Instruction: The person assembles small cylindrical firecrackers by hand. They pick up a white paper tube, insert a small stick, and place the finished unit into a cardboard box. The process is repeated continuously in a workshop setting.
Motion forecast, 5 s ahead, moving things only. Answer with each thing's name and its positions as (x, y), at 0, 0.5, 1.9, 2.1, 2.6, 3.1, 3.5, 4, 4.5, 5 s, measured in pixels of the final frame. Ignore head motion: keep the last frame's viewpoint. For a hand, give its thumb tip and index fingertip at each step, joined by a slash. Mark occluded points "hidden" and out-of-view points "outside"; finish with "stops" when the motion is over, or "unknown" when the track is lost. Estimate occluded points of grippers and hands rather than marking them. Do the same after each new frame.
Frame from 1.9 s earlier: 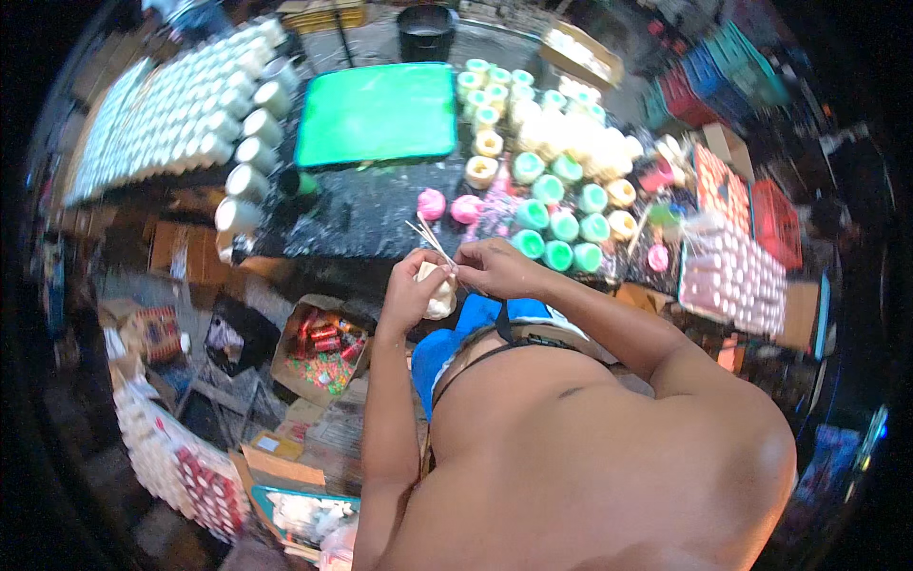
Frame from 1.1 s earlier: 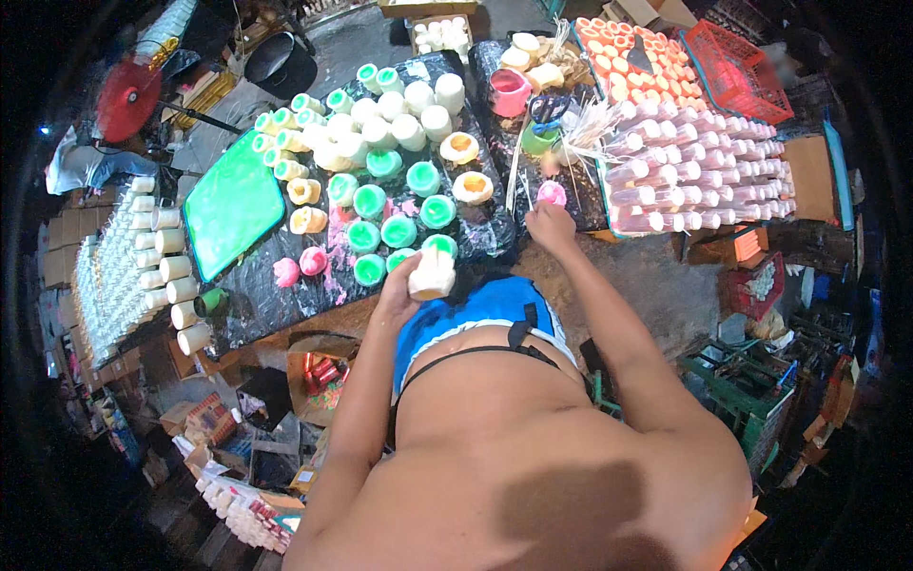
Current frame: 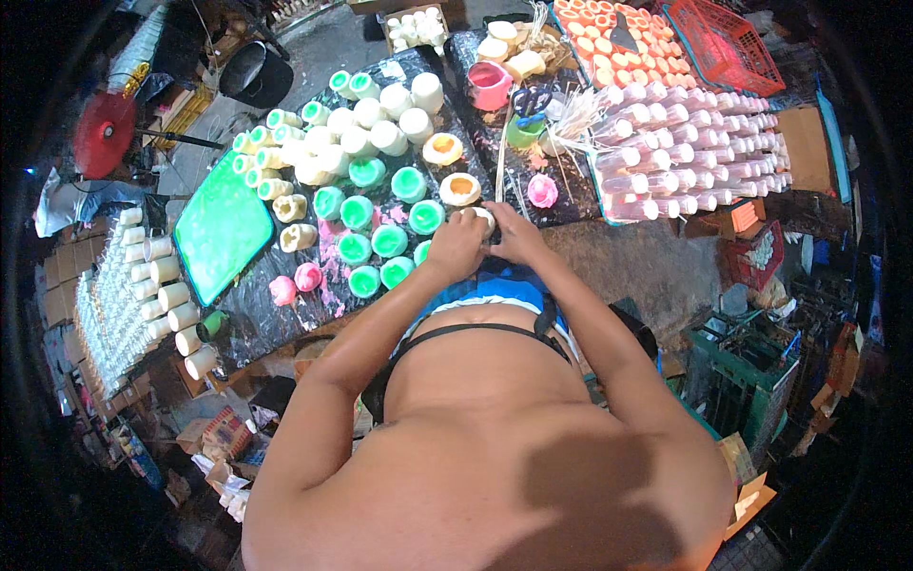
cream rubber candle mold: (476, 223) (463, 229) (460, 207) (450, 202) (463, 202) (468, 206) (463, 208) (463, 205) (466, 201) (466, 193)
thin white wick: hidden hidden hidden (469, 175) (484, 184) (487, 194) (485, 194) (483, 194) (490, 192) hidden
left hand: (483, 247)/(481, 227) (489, 233)/(483, 223) (457, 191)/(459, 183) (465, 203)/(450, 171) (451, 216)/(465, 177) (464, 220)/(473, 182) (482, 229)/(473, 186) (487, 221)/(475, 183) (485, 217)/(473, 183) (491, 203)/(475, 176)
right hand: (486, 239)/(488, 210) (523, 214)/(525, 216) (480, 159)/(482, 163) (482, 179)/(479, 170) (497, 189)/(499, 182) (500, 202)/(506, 194) (491, 211)/(498, 198) (493, 198)/(498, 190) (497, 195)/(496, 187) (491, 191)/(486, 181)

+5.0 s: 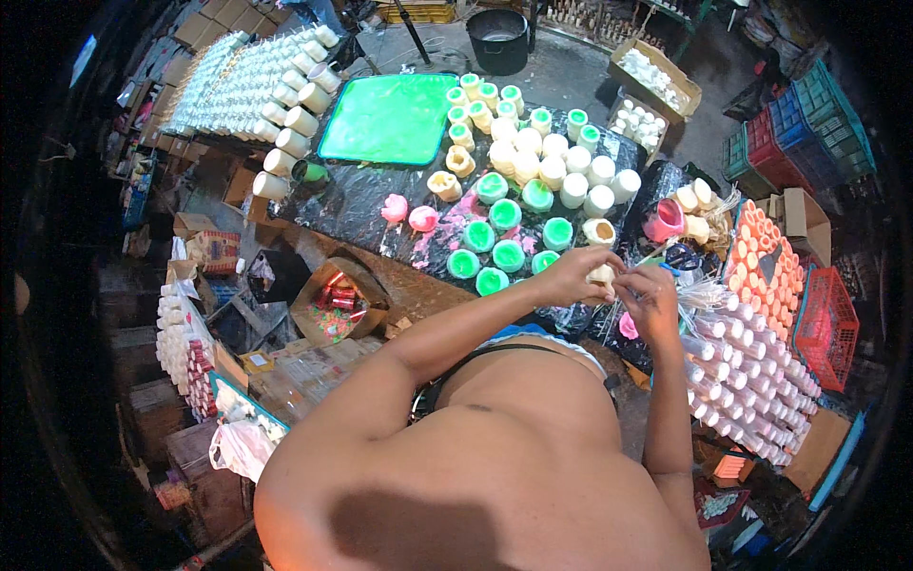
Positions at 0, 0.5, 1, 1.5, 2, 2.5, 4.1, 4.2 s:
cream rubber candle mold: (602, 276) (592, 220) (599, 225) (610, 224) (624, 219) (596, 256) (585, 305) (585, 305)
left hand: (611, 297)/(617, 271) (558, 200)/(592, 205) (575, 208)/(598, 207) (579, 199)/(606, 198) (602, 204)/(599, 188) (579, 229)/(599, 237) (605, 249)/(605, 236) (607, 255)/(607, 237)
right hand: (618, 290)/(622, 281) (607, 255)/(618, 245) (597, 240)/(605, 230) (606, 242)/(614, 228) (618, 269)/(625, 270) (602, 282)/(630, 252) (626, 300)/(632, 299) (629, 301)/(636, 298)

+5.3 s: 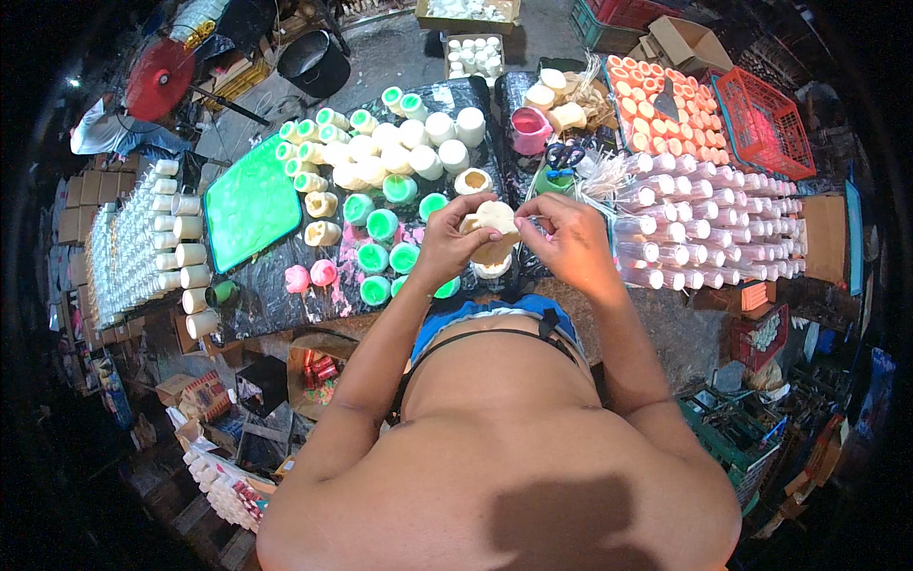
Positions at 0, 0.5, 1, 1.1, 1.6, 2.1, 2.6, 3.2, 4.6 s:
thin white wick: (531, 218) (513, 218) (515, 209) (520, 207) (522, 168) (522, 232) (524, 245) (509, 223) hidden
left hand: (499, 237)/(492, 198) (503, 237)/(494, 203) (487, 214)/(484, 220) (481, 213)/(476, 219) (501, 234)/(493, 230) (485, 234)/(474, 194) (484, 244)/(483, 219) (501, 256)/(491, 202) (508, 242)/(496, 183)
right hand: (524, 223)/(529, 219) (516, 220)/(521, 214) (546, 207)/(549, 209) (555, 197)/(555, 202) (532, 166)/(524, 166) (511, 218)/(513, 212) (511, 227)/(514, 220) (518, 228)/(521, 220) (509, 223)/(512, 212)

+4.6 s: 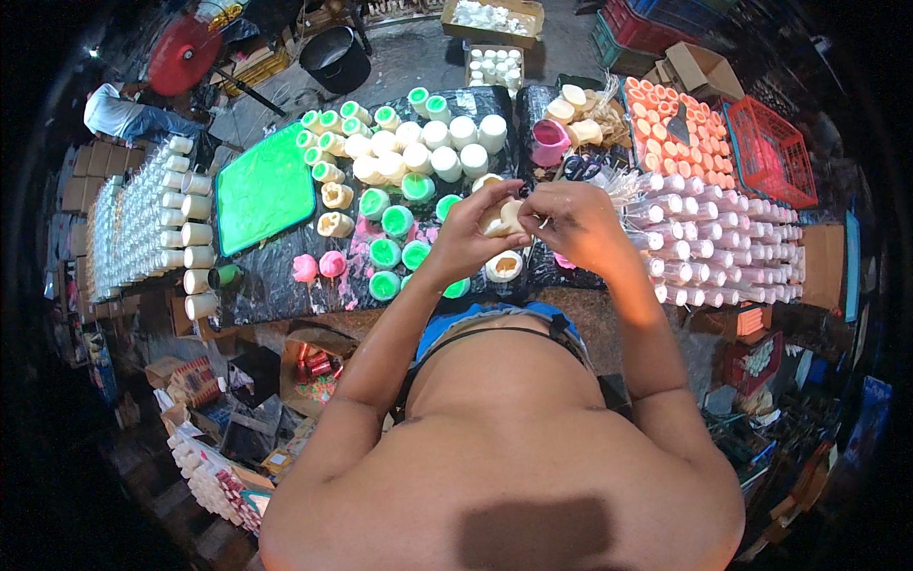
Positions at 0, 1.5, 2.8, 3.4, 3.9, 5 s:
cream rubber candle mold: (504, 218) (498, 185) (508, 218) (496, 230) stops
cream rubber candle mold: (488, 184) (488, 184) (488, 184) (488, 184) (509, 186) (506, 202)
left hand: (528, 242)/(521, 186) (463, 176)/(467, 166) (478, 216)/(481, 214) (495, 216)/(496, 197) (498, 197)/(504, 186) (521, 242)/(500, 181)
right hand: (532, 224)/(535, 213) (516, 211)/(523, 194) (505, 231)/(524, 209) (527, 222)/(539, 219) (573, 251)/(573, 251) (535, 218)/(541, 212)

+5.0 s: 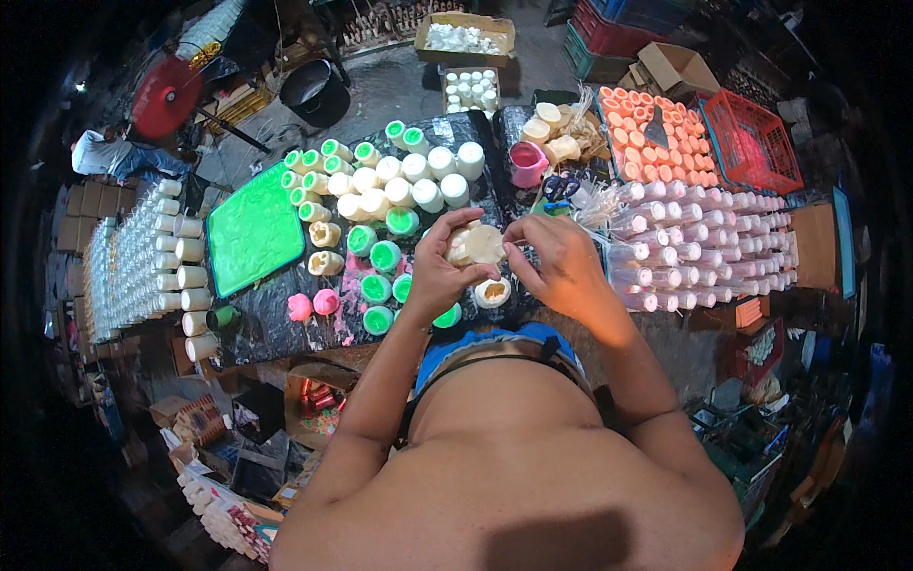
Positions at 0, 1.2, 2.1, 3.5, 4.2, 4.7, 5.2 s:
cream rubber candle mold: (475, 246) (489, 243) (430, 257) (434, 252) (424, 253) (434, 256) (410, 230)
thin white wick: (515, 244) hidden (462, 252) (462, 247) (466, 247) (478, 223) hidden
left hand: (502, 273)/(478, 214) (515, 263)/(496, 216) (429, 248)/(428, 234) (455, 257)/(411, 226) (442, 257)/(400, 227) (456, 262)/(420, 230) (393, 237)/(399, 211)
right hand: (513, 249)/(518, 243) (517, 249)/(512, 212) (450, 275)/(441, 227) (466, 250)/(466, 245) (481, 249)/(483, 240) (487, 202)/(473, 213) (469, 206)/(467, 193)

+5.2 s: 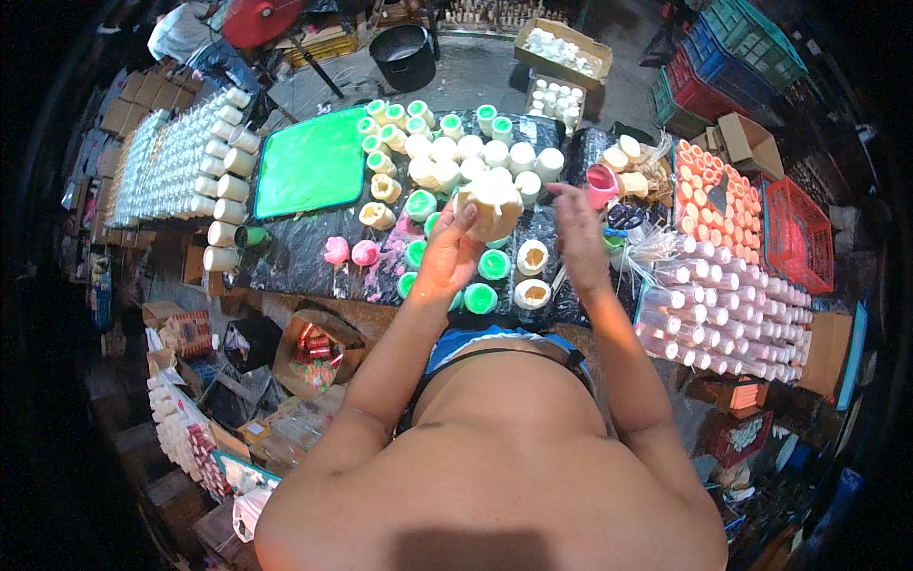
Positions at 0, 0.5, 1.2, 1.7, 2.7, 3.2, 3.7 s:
cream rubber candle mold: (489, 207) (511, 221) (513, 239) (507, 244) (516, 272) (519, 259) (513, 261)
left hand: (474, 208)/(481, 186) (530, 243)/(514, 189) (512, 246)/(517, 222) (523, 264)/(528, 223) (532, 257)/(530, 250) (532, 259)/(528, 257) (523, 266)/(516, 252)
right hand: (554, 203)/(551, 191) (545, 216)/(539, 202) (551, 235)/(558, 232) (533, 248)/(540, 245) (545, 260)/(549, 251) (588, 247)/(591, 244) (598, 226)/(594, 218)

